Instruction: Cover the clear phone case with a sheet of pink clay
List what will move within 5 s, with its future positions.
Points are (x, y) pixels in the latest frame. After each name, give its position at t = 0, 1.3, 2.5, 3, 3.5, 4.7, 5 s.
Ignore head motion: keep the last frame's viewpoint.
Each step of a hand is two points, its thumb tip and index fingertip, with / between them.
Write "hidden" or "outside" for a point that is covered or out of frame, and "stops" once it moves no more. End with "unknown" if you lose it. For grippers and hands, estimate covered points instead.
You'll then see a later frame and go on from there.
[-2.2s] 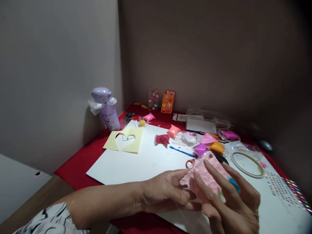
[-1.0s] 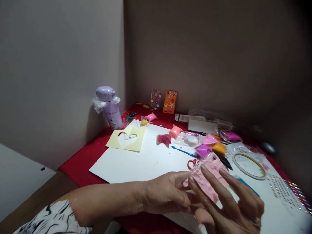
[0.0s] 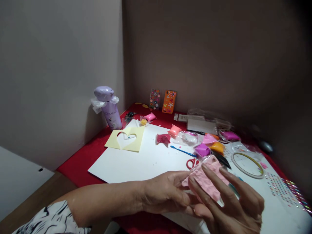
clear phone case with pink clay sheet: (205, 182) (205, 183) (205, 184) (205, 184) (207, 190) (202, 178) (199, 185)
left hand: (195, 211)/(214, 184) (194, 214)/(213, 187) (195, 214)/(213, 187) (198, 213)/(214, 185) (200, 215)/(213, 178) (194, 201)/(200, 172) (187, 172)/(191, 168)
right hand: (198, 206)/(193, 181) (202, 205)/(193, 181) (203, 200)/(195, 180) (206, 196)/(201, 179) (219, 194)/(213, 178) unknown

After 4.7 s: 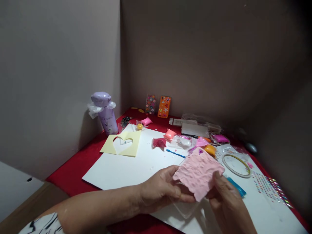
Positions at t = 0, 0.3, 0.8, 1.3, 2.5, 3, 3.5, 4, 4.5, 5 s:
clear phone case with pink clay sheet: (196, 179) (194, 186) (189, 194) (190, 194) (192, 193) (194, 194) (194, 194) (192, 195) (191, 195) (190, 196)
left hand: (190, 202)/(194, 173) (182, 174)/(186, 170) (181, 171)/(179, 174) (184, 173)/(180, 177) (184, 175)/(182, 178) (184, 176)/(182, 179) (184, 174)/(182, 180) (184, 173)/(182, 178) (182, 171)/(180, 177) (184, 174)/(180, 175)

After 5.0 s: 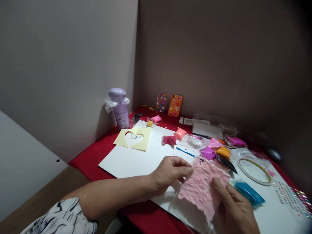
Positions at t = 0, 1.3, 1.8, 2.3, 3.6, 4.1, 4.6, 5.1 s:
clear phone case with pink clay sheet: (201, 192) (202, 196) (203, 197) (203, 197) (205, 198) (206, 197) (203, 196) (203, 194)
left hand: (197, 169)/(191, 171) (195, 166)/(191, 169) (198, 168)/(192, 170) (195, 166)/(193, 170) (199, 173)/(194, 170) (199, 177)/(197, 170) (197, 167)/(195, 170) (198, 172)/(194, 170)
right hand: (210, 180)/(211, 187) (207, 185)/(209, 188) (208, 186)/(208, 186) (207, 187)/(204, 175) (208, 183)/(206, 180) (209, 183)/(206, 175) (205, 187)/(203, 174) (209, 181)/(214, 194)

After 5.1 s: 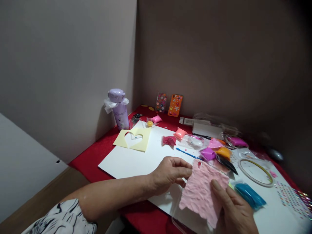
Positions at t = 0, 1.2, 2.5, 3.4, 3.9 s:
right hand: (208, 183)/(214, 196) (204, 182)/(206, 191) (209, 178)/(205, 183) (208, 180)/(207, 191) (213, 179)/(209, 188)

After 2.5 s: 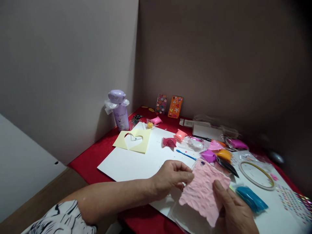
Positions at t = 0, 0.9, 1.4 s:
right hand: (210, 181)/(206, 186) (210, 183)/(209, 194) (215, 182)/(211, 191)

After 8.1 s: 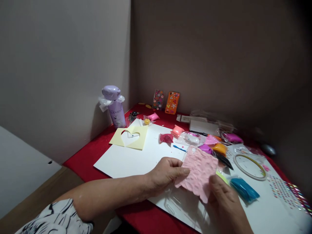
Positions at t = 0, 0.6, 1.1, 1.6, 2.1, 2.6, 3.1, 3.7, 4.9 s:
clear phone case with pink clay sheet: (195, 180) (191, 185) (188, 191) (187, 197) (187, 201) (187, 203) stops
left hand: (196, 171)/(185, 176) (196, 175)/(195, 174) (195, 170)/(191, 171) (196, 175)/(193, 174) (196, 176)/(191, 172) (196, 174)/(190, 172) (197, 172)/(189, 172) (200, 185)/(192, 180) (198, 182)/(189, 178)
right hand: (208, 175)/(208, 186) (199, 179)/(194, 178) (195, 184)/(188, 178) (196, 181)/(196, 184) (196, 182)/(198, 190) (197, 183)/(199, 192) (200, 181)/(201, 190) (202, 180)/(200, 185) (205, 179)/(202, 186)

